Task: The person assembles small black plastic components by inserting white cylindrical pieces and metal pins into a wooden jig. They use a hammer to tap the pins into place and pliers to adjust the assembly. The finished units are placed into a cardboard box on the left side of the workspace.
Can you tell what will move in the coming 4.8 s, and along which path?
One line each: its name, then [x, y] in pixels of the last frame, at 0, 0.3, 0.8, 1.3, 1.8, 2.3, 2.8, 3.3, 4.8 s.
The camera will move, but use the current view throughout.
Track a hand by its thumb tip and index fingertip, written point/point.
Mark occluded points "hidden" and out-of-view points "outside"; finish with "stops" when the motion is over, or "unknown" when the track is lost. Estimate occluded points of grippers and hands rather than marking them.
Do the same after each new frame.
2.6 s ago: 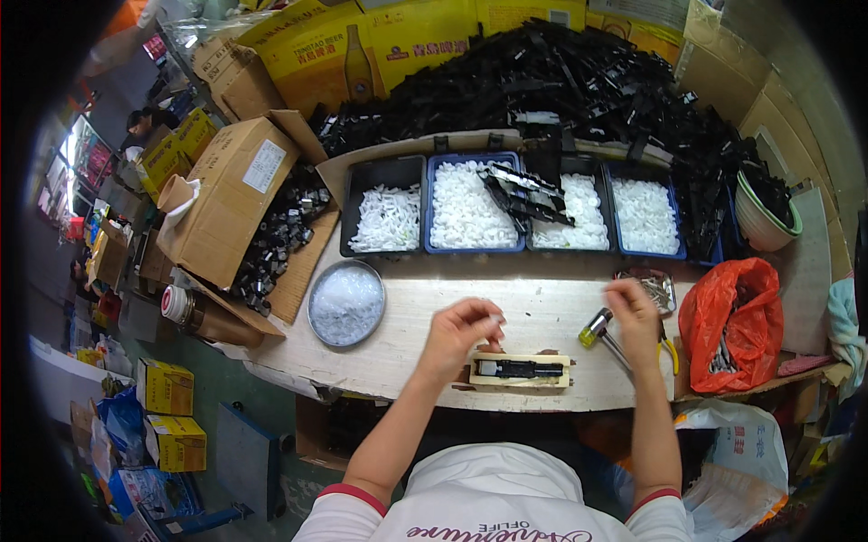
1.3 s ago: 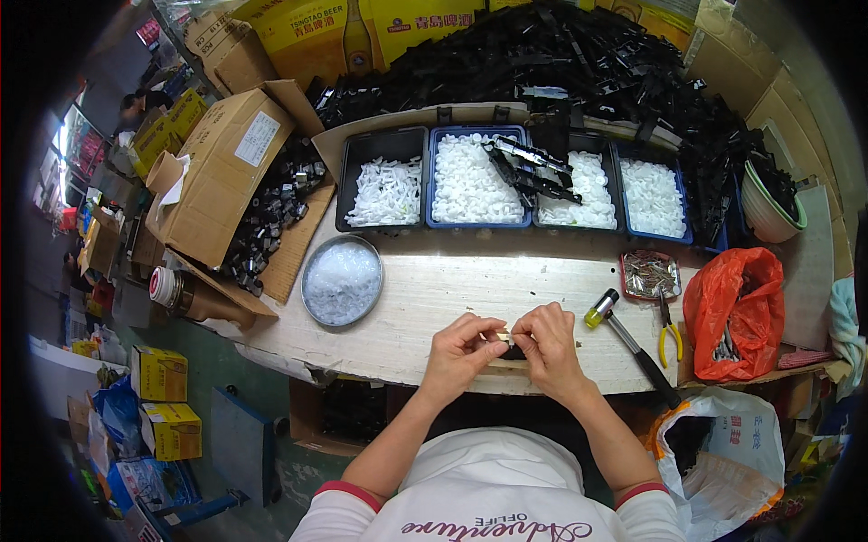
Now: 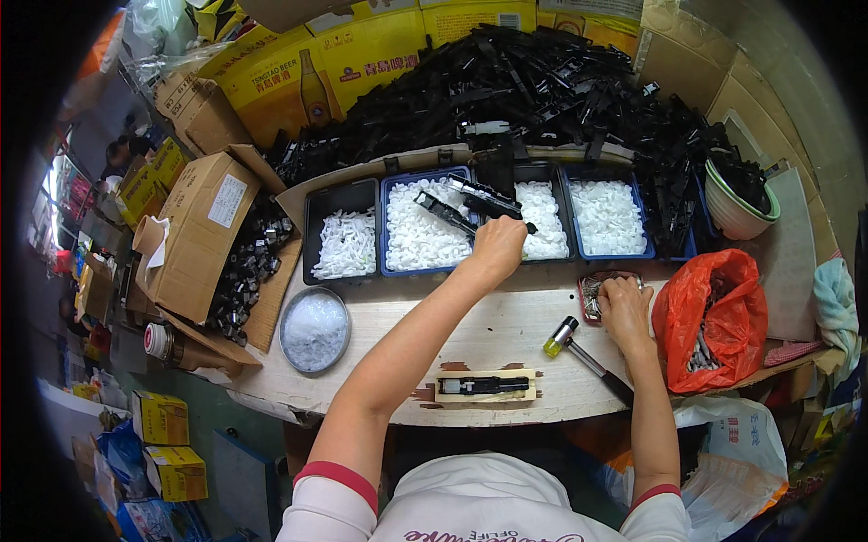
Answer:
small white plastic roller: hidden [512, 238] [477, 372] [473, 379] [472, 384] hidden hidden hidden hidden
left hand: [509, 245]/[512, 242] [508, 242]/[511, 235] [471, 374]/[471, 366] [467, 379]/[472, 375] [470, 392]/[474, 375] [478, 394]/[481, 378] [597, 245]/[597, 243] [580, 268]/[583, 261] [475, 392]/[474, 387]
right hand: [606, 296]/[605, 295] [610, 292]/[611, 291] [496, 354]/[494, 357] [480, 377]/[481, 369] [494, 391]/[492, 386] [584, 333]/[585, 327] [599, 310]/[597, 302] [603, 309]/[602, 305] [512, 384]/[510, 378]

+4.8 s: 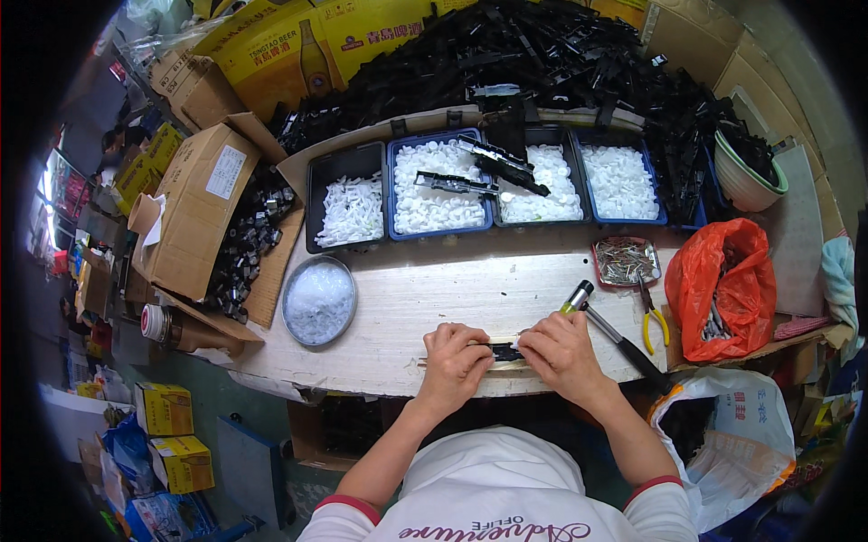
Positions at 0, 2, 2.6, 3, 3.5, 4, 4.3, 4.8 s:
grey metal spring: hidden hidden hidden [731, 276] [730, 275] [664, 282] [611, 286] [464, 332]
white plastic rod: hidden hidden hidden [358, 202] [324, 288] [355, 301] [377, 310] [418, 326]
left hand: [489, 361]/[488, 355] [486, 338]/[485, 322] [368, 209]/[364, 208] [354, 186]/[350, 187] [329, 295]/[327, 285] [345, 309]/[344, 304] [340, 309]/[337, 303] [412, 322]/[414, 316]
right hand: [527, 351]/[526, 345] [701, 289]/[709, 270] [719, 286]/[718, 283] [733, 279]/[734, 276] [729, 282]/[733, 267] [661, 285]/[658, 276] [620, 298]/[615, 283] [480, 340]/[479, 327]

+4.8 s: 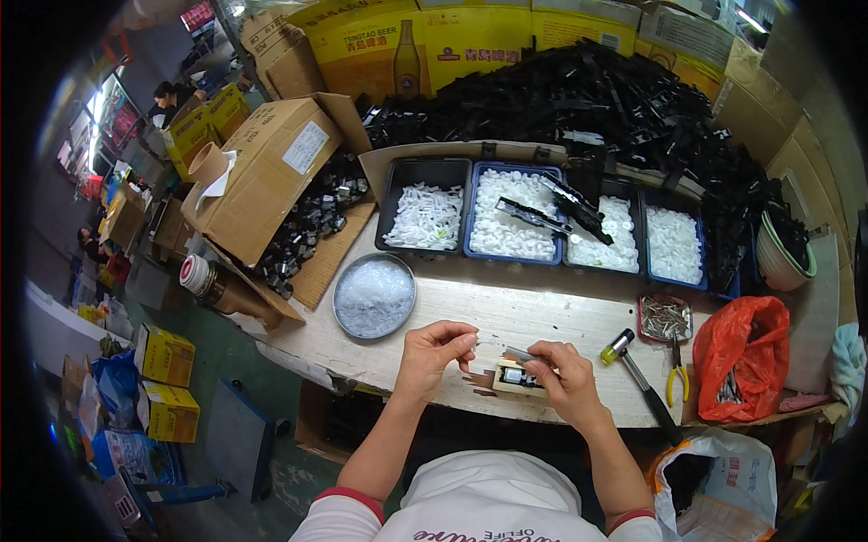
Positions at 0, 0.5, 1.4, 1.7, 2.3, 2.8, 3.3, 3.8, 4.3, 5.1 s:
black plastic cover strip: [533, 217] [533, 217] [533, 217] [533, 217] [533, 217] [533, 217] [533, 217] [533, 217] [575, 217] [529, 378]
grey metal spring: [519, 355] [517, 366] [562, 383] [561, 384] [560, 388] [560, 387] [560, 388] [560, 389] [560, 389] hidden
white plastic rod: [476, 341] [499, 364] [540, 379] [541, 379] [543, 382] [545, 382] [544, 382] hidden hidden hidden
left hand: [472, 336]/[473, 331] [497, 353]/[500, 351] [538, 391]/[542, 365] [540, 390]/[542, 371] [538, 390]/[539, 387] [537, 392]/[539, 388] [536, 393]/[541, 387] [535, 395]/[539, 390] [535, 395]/[537, 380] [506, 390]/[510, 365]
right hand: [530, 366]/[532, 354] [536, 381]/[534, 371] [579, 384]/[578, 386] [578, 384]/[578, 386] [575, 384]/[585, 386] [573, 387]/[588, 390] [572, 385]/[586, 389] [576, 238]/[578, 236] [579, 240]/[579, 218] [534, 387]/[534, 364]

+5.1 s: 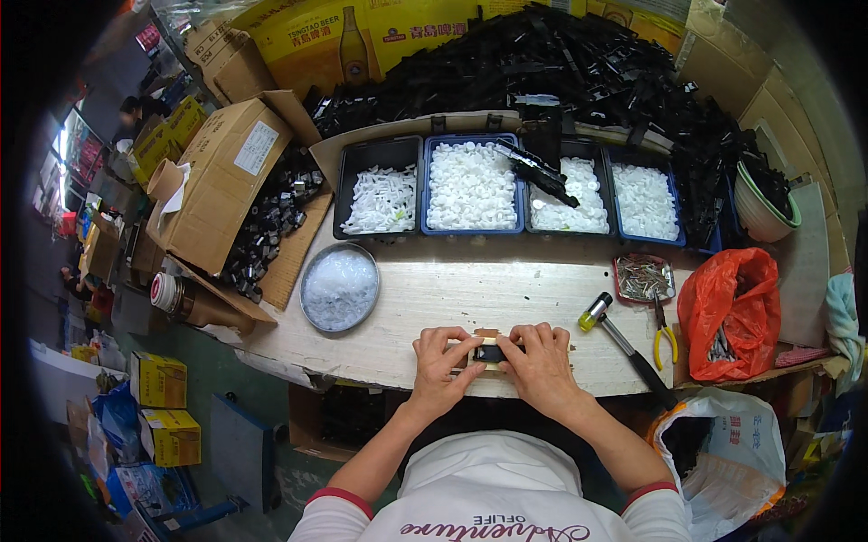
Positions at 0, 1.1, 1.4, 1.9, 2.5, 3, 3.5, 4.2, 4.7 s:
yellow-tipped hammer: [629, 351] [603, 386] [596, 377] [553, 355] [551, 384] [609, 347] stops
yellow-handled pliers: [663, 332] [663, 332] [663, 332] [663, 332] [663, 332] [663, 332] [638, 342] [532, 381] [527, 397]
black plastic housing with inserts: hidden hidden hidden hidden hidden [531, 357] [484, 366] [471, 375] [450, 413]
black plastic cover strip: [505, 354] [520, 353] [520, 353] [520, 353] [520, 353] [527, 350] [483, 360] [474, 368] [454, 408]
left hand: [482, 368]/[482, 342] [483, 368]/[522, 358] [483, 359]/[506, 326] [479, 369]/[462, 330] [454, 372]/[450, 316] [512, 363]/[525, 339] [490, 345]/[492, 325] [491, 368]/[491, 346] [475, 384]/[487, 388]
right hand: [511, 362]/[507, 338] [576, 384]/[582, 374] [568, 365]/[574, 352] [522, 347]/[532, 347] [511, 374]/[521, 371] [610, 340]/[614, 329] [626, 345]/[637, 346] [527, 393]/[541, 389] [527, 411]/[541, 402]

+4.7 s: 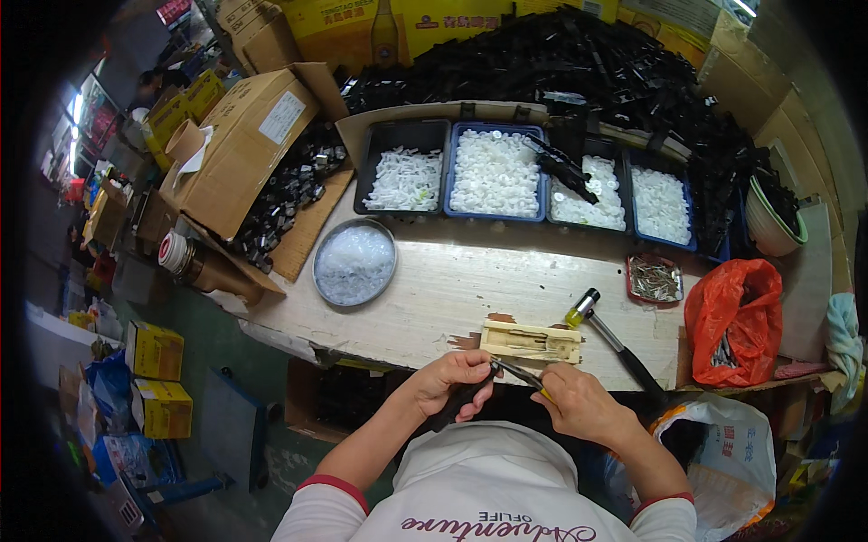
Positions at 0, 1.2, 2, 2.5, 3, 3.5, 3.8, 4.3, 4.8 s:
yellow-handled pliers: [537, 385] [686, 335] stops
bunch of black plastic strips: [562, 169] [562, 169] [567, 179] [560, 194] [561, 198] [551, 199] [548, 207] [533, 278] [538, 270]
small silver metal cap: hidden hidden [305, 273] [288, 299] [327, 311] [369, 316] [410, 329] [467, 335] [525, 322]
left hand: [487, 368]/[498, 373] [319, 203]/[309, 195] [308, 279]/[302, 270] [292, 299]/[288, 294] [331, 311]/[327, 299] [371, 321]/[369, 309] [413, 338]/[411, 324] [470, 343]/[470, 331] [526, 329]/[530, 313]
right hand: [535, 400]/[549, 392] [635, 286]/[640, 280] [582, 188]/[581, 181] [576, 148]/[579, 145] [577, 184]/[585, 166] [558, 211]/[559, 165] [558, 227]/[555, 194] [552, 235]/[557, 216] [606, 264]/[608, 250]

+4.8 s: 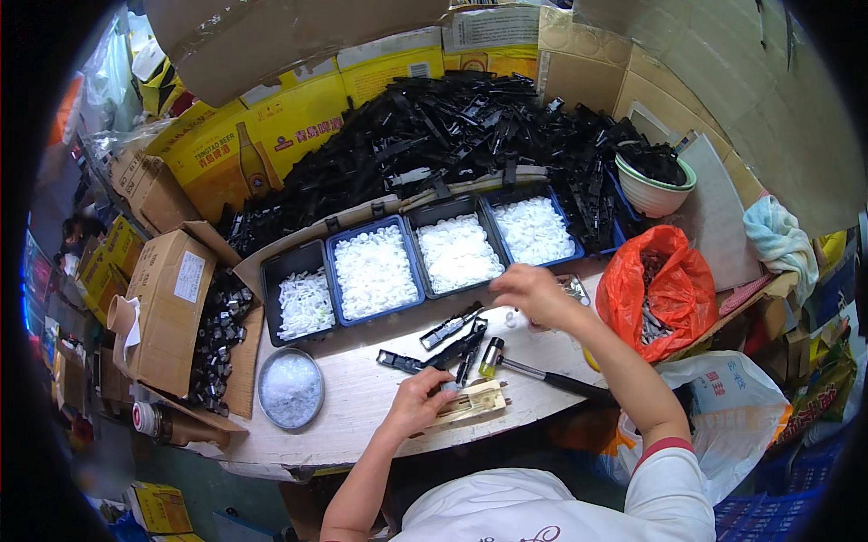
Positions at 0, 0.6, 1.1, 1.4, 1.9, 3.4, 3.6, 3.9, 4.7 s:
small silver metal cap: [449, 388] [478, 377] [451, 377] [444, 379] [452, 353] [379, 360] [381, 367] [388, 370] [396, 372]
black strip with silver plate: hidden hidden hidden hidden hidden [304, 217] [308, 214] [358, 134] hidden
left hand: [453, 393]/[451, 378] [480, 383]/[479, 371] [455, 384]/[453, 370] [449, 387]/[446, 373] [458, 361]/[454, 349] [383, 367]/[380, 353] [387, 372]/[385, 358] [393, 370]/[390, 364] [395, 372]/[397, 363]
right hand: [498, 310]/[496, 296] [546, 357]/[545, 352] [519, 314]/[510, 306] [520, 334]/[515, 329] [497, 271]/[498, 264] [385, 221]/[381, 220] [324, 218]/[323, 220] [380, 140]/[375, 132] [324, 180]/[318, 180]

